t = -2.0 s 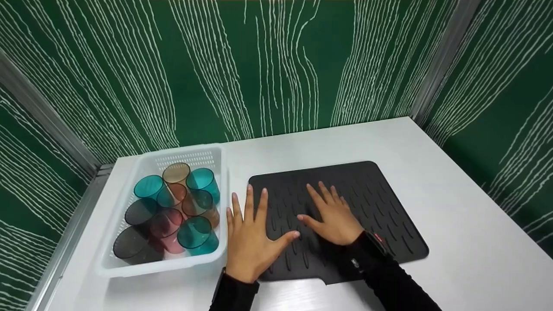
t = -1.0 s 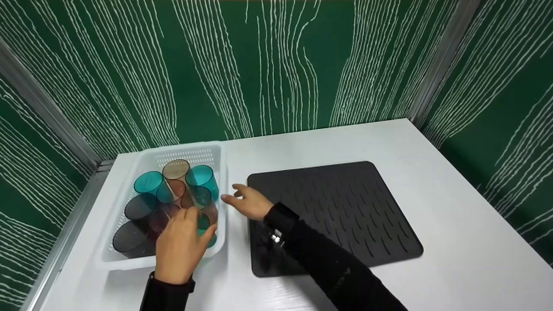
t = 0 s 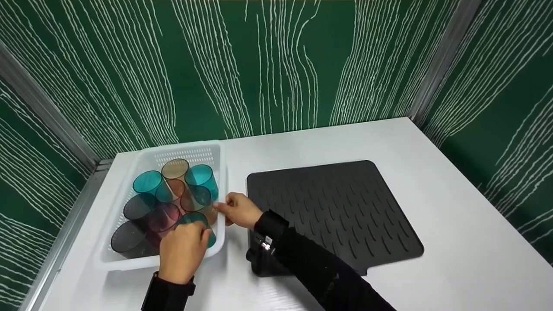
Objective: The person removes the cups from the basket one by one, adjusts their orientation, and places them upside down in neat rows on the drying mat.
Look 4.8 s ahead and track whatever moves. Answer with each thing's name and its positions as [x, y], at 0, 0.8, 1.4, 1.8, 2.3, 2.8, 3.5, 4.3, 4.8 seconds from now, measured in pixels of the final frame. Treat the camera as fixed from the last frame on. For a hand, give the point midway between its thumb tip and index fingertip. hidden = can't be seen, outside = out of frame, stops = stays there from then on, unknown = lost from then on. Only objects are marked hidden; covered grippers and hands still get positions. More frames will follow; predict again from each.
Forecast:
teal translucent cup: [198, 230] [191, 219] [231, 199] [268, 199] [274, 197] [281, 189] [276, 177] [273, 178] [268, 180]
left hand: [219, 231] [203, 217] [233, 203] [261, 203] [269, 204] [280, 215] [294, 262] unknown
right hand: [232, 206] [233, 207] [277, 170] [294, 172] [289, 182] [296, 173] [286, 164] [272, 168] [266, 171]

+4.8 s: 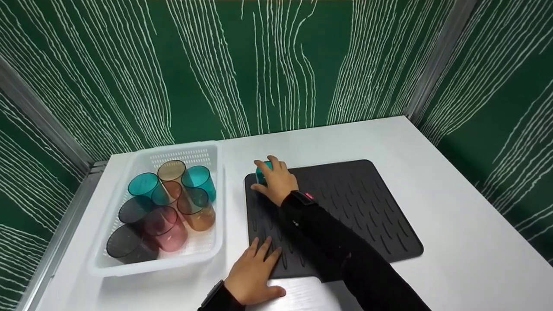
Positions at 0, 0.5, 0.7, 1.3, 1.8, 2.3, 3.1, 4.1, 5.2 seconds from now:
brown translucent cup: [196, 209] [196, 209] [196, 209] [196, 209] [196, 209] [196, 209] [199, 212] [198, 204] [257, 190]
right hand: [264, 171] [266, 170] [266, 170] [262, 166] [249, 169] [230, 209] [230, 215] [231, 216] [287, 165]

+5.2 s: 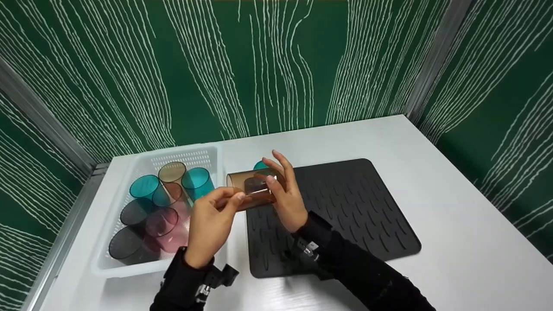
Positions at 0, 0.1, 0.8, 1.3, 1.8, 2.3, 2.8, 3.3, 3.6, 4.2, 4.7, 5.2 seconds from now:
brown translucent cup: [253, 188] [256, 188] [276, 184] [302, 167] [314, 171] [311, 174] stops
left hand: [256, 192] [258, 194] [268, 200] [289, 234] unknown
right hand: [284, 164] [284, 168] [294, 167] [315, 153] [319, 157] [311, 163] [309, 165] [308, 164] [307, 158] [277, 161] [242, 188] [230, 210]

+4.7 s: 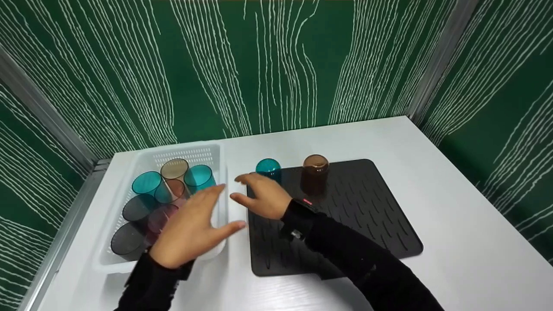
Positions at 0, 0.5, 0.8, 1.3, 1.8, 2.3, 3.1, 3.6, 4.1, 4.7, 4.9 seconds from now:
pink translucent cup: [163, 221] [163, 221] [172, 229] [175, 227] [175, 215] [191, 185] [238, 187] [256, 193] [282, 186] [340, 148] [354, 149]
left hand: [245, 202] [204, 208] [196, 219] [191, 213] [184, 203] [200, 186] [244, 196] [263, 204] [276, 206] [295, 255] [295, 262]
right hand: [245, 186] [232, 208] [232, 211] [233, 214] [232, 214] [232, 212] [276, 162] [276, 174] [298, 170] [352, 136] [364, 136]

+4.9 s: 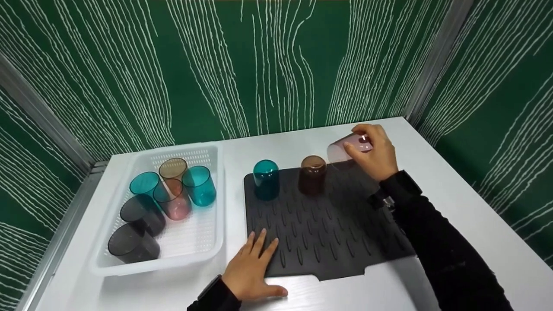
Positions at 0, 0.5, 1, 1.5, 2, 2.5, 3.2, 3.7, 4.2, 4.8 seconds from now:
pink translucent cup: [351, 149] [357, 168] stops
right hand: [360, 136] [362, 155] [356, 160] [353, 159] [349, 149] [310, 145] [255, 180] [239, 199] [227, 204] [231, 215]

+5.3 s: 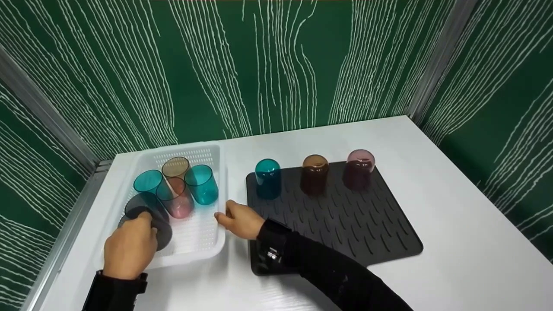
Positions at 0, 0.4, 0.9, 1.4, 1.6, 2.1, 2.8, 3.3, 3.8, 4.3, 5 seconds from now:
dark gray translucent cup: [149, 230] [168, 212] [217, 194] [246, 198] [250, 197] [266, 187] [272, 198] [272, 207] stops
left hand: [163, 226] [182, 213] [221, 207] [244, 207] [248, 208] [269, 220] [286, 268] [285, 270] [285, 270] [286, 266] [247, 212]
right hand: [233, 215] [234, 206] [250, 176] [263, 179] [267, 181] [279, 171] [270, 192] [270, 200] [268, 201] [266, 200] [245, 197]

